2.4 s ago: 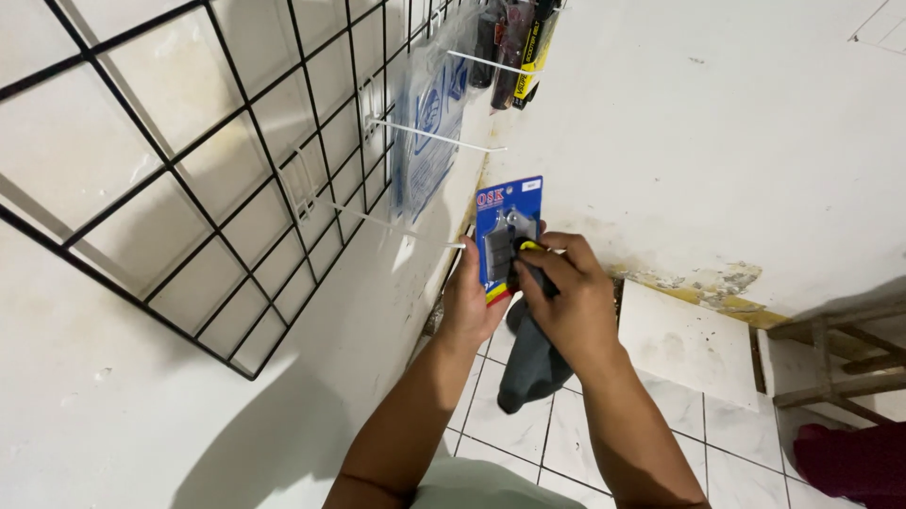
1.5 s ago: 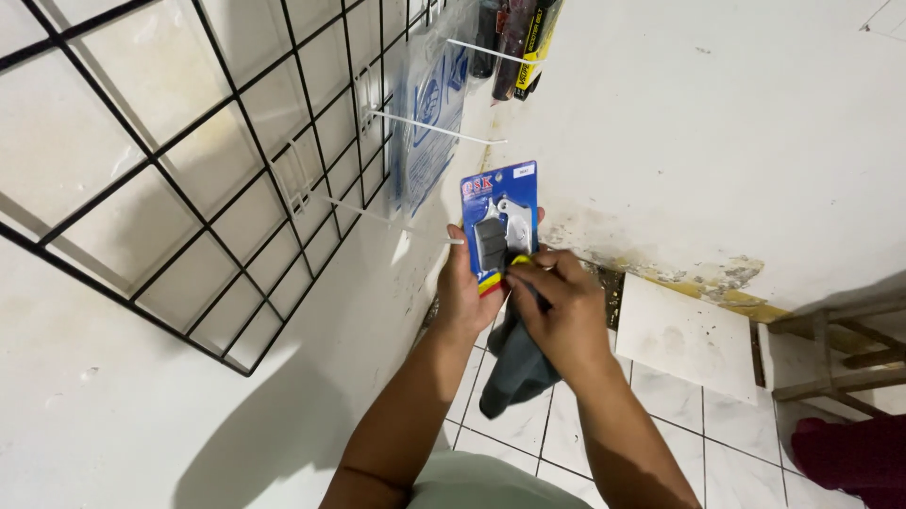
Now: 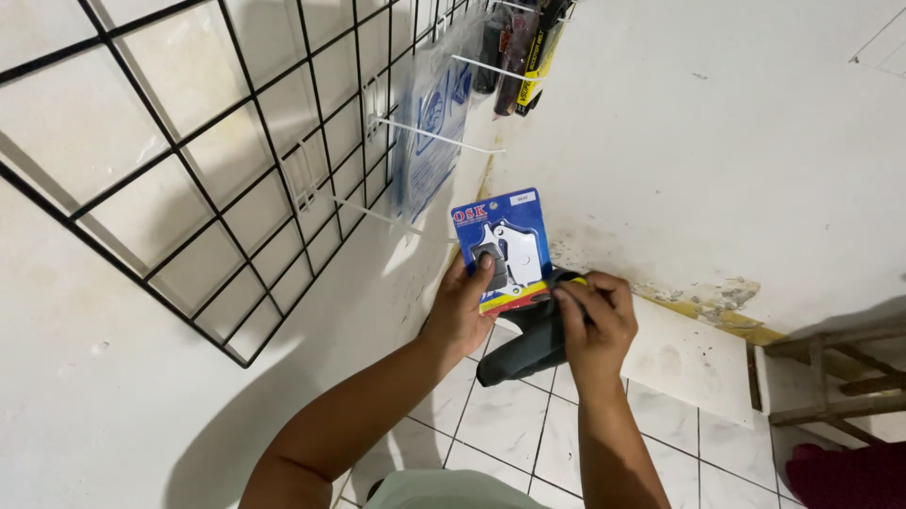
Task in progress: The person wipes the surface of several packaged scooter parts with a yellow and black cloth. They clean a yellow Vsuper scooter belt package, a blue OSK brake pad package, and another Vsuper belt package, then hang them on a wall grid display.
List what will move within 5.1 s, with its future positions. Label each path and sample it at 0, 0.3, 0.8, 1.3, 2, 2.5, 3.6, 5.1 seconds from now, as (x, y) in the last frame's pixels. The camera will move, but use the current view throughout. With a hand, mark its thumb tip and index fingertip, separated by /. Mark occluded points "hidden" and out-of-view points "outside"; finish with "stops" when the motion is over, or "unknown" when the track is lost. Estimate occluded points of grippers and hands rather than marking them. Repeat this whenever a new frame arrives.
blue OSK brake pad package: (503, 252) (517, 261) (491, 270) (502, 272) (468, 265) (480, 254) (502, 251) (487, 226)
yellow and dark grey cloth: (532, 339) (504, 365) (510, 317) (512, 333) (489, 288) (473, 300) (494, 291) (512, 310)
left hand: (489, 257)/(492, 246) (503, 270)/(499, 243) (470, 268)/(473, 216) (455, 250)/(515, 245) (429, 224)/(482, 245) (448, 222)/(493, 217) (488, 235)/(507, 243) (456, 209)/(494, 192)
right hand: (557, 290)/(560, 284) (542, 306)/(553, 276) (489, 332)/(506, 303) (523, 278)/(515, 268) (461, 318)/(452, 315) (465, 284)/(457, 280) (509, 238)/(486, 225) (528, 278)/(508, 268)

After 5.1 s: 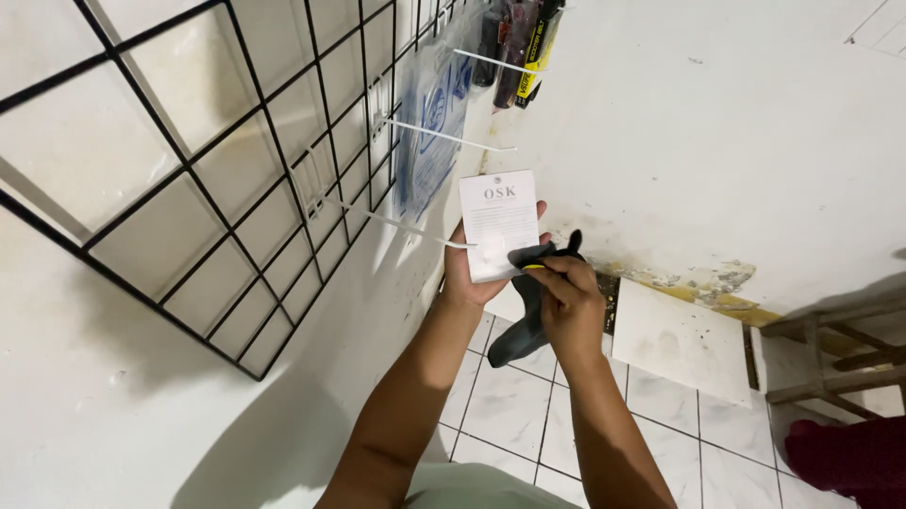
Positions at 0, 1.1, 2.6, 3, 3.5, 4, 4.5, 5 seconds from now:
blue OSK brake pad package: (501, 226) (485, 247) (508, 274) (500, 270) (497, 263) (509, 270) (517, 271) (511, 280)
yellow and dark grey cloth: (529, 311) (545, 328) (528, 335) (510, 358) (494, 358) (501, 338) (506, 347) (526, 337)
left hand: (469, 209)/(508, 192) (450, 233)/(488, 210) (477, 274)/(505, 261) (471, 265)/(502, 253) (465, 262)/(495, 250) (480, 270)/(503, 267) (484, 275)/(503, 276) (492, 279)/(516, 276)
right hand: (544, 278)/(526, 269) (575, 283)/(586, 261) (545, 268)/(537, 250) (530, 287)/(520, 273) (499, 310)/(482, 301) (497, 311)/(482, 304) (502, 289)/(492, 284) (538, 249)/(521, 234)

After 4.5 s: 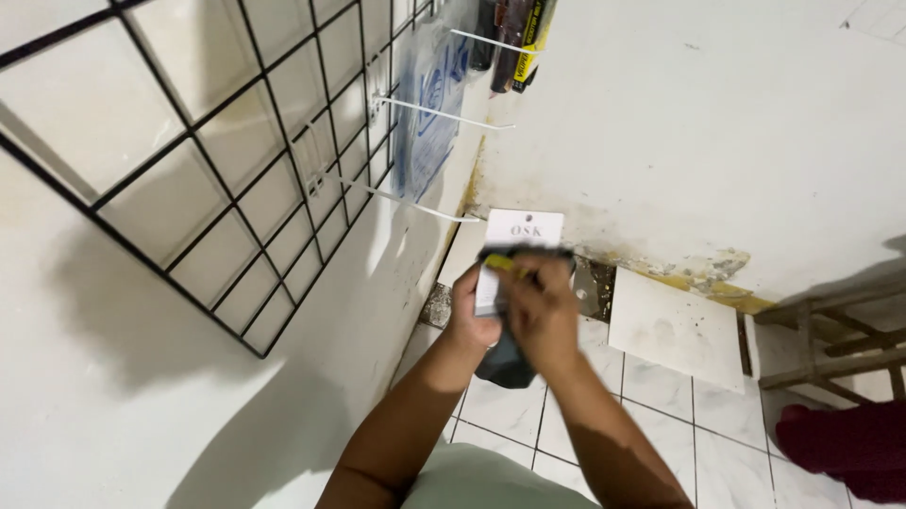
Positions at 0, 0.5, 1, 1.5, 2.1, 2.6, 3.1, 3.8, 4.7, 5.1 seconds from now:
blue OSK brake pad package: (518, 257) (512, 266) (500, 243) (512, 254) (504, 243) (505, 244) (496, 259) (497, 261) (516, 233) (496, 257)
yellow and dark grey cloth: (510, 332) (530, 322) (513, 345) (520, 358) (502, 366) (525, 352) (580, 298) (571, 338) (488, 325) (513, 325)
left hand: (484, 261)/(504, 263) (493, 265)/(517, 263) (469, 247)/(494, 230) (475, 251)/(483, 221) (452, 243)/(514, 224) (443, 230)/(508, 209) (434, 232)/(502, 220) (436, 234)/(495, 205) (465, 237)/(513, 203) (451, 243)/(491, 205)
right hand: (505, 275)/(495, 270) (541, 234)/(524, 219) (527, 299)/(517, 288) (539, 288)/(542, 274) (500, 320)/(494, 294) (521, 310)/(507, 308) (630, 269)/(629, 271) (645, 289)/(664, 277) (461, 307)/(473, 246) (511, 262)/(530, 211)

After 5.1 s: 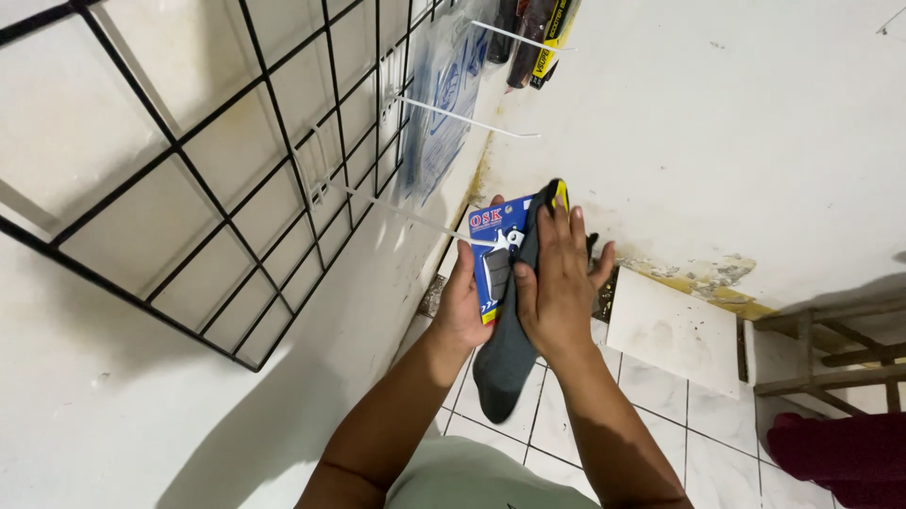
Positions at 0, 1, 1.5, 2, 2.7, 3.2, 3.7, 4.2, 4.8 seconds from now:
blue OSK brake pad package: (503, 254) (510, 261) (517, 257) (525, 260) (481, 283) (393, 312) (414, 317) (469, 310) (508, 275)
yellow and dark grey cloth: (515, 325) (522, 325) (526, 321) (522, 326) (520, 322) (506, 112) (502, 168) stops
left hand: (456, 238)/(500, 201) (458, 235)/(507, 195) (465, 233)/(512, 194) (479, 210)/(543, 211) (512, 291)/(492, 262) (397, 344)/(375, 258) (413, 347)/(408, 264) (466, 339)/(472, 262) (489, 313)/(469, 262)
right hand: (517, 261)/(541, 209) (547, 268)/(537, 235) (554, 270)/(546, 236) (534, 279)/(535, 242) (544, 207)/(529, 183) outside (494, 43)/(473, 100) (541, 299)/(529, 278) (520, 295)/(515, 275)

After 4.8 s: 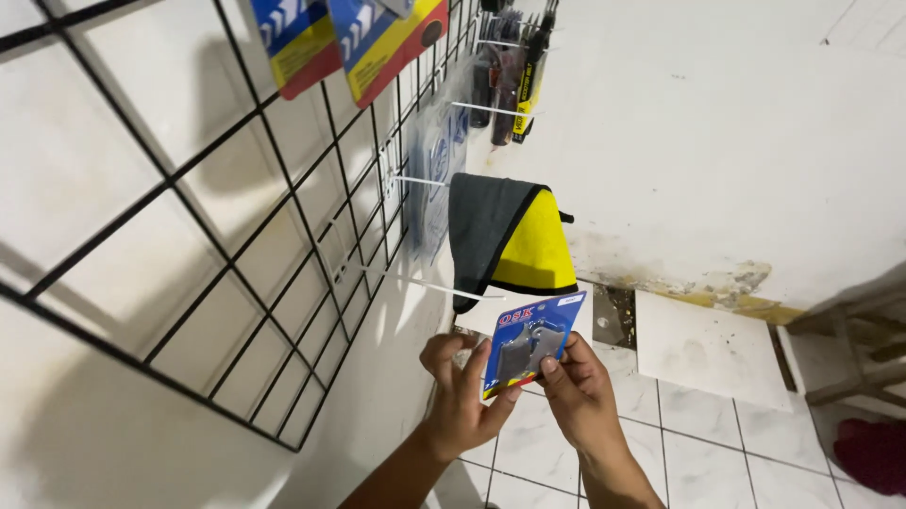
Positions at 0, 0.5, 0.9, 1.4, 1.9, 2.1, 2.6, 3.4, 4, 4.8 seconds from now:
blue OSK brake pad package: (529, 344) (579, 322) (621, 249) (619, 143) (596, 84) (588, 60) outside outside outside outside
left hand: (518, 384)/(490, 339) (555, 369)/(541, 328) (597, 297)/(588, 265) (600, 186)/(596, 155) (575, 130)/(578, 96) (571, 106)/(572, 74) (590, 28)/outside outside outside outside
right hand: (545, 361)/(536, 341) (592, 338)/(587, 315) (635, 260)/(626, 240) (629, 152)/(622, 139) (604, 90)/(598, 79) (596, 68)/(589, 56) outside outside outside outside

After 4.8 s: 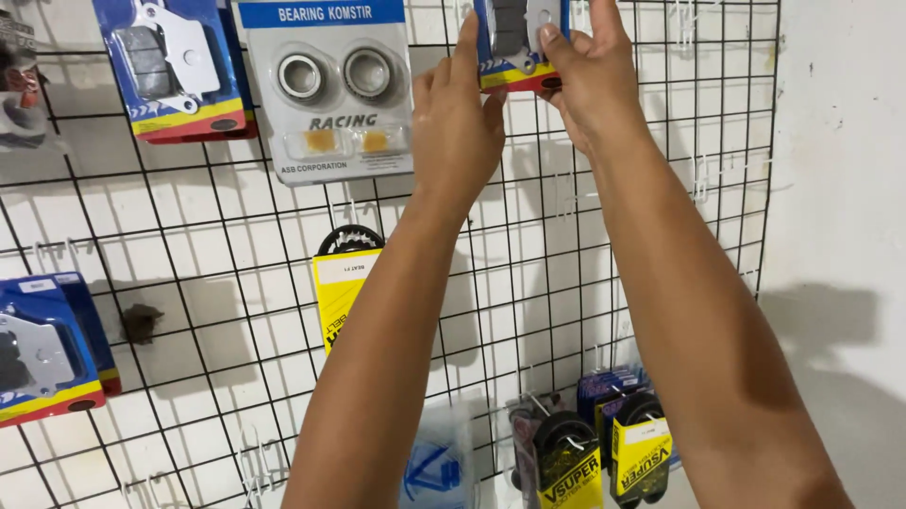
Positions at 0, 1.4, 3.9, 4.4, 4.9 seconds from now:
yellow Vsuper scooter belt package: (640, 450) (640, 450) (640, 450) (644, 411) (691, 449)
right hand: (548, 32)/outside (543, 44)/outside outside (605, 440)/(669, 396) (645, 467)/(696, 418)

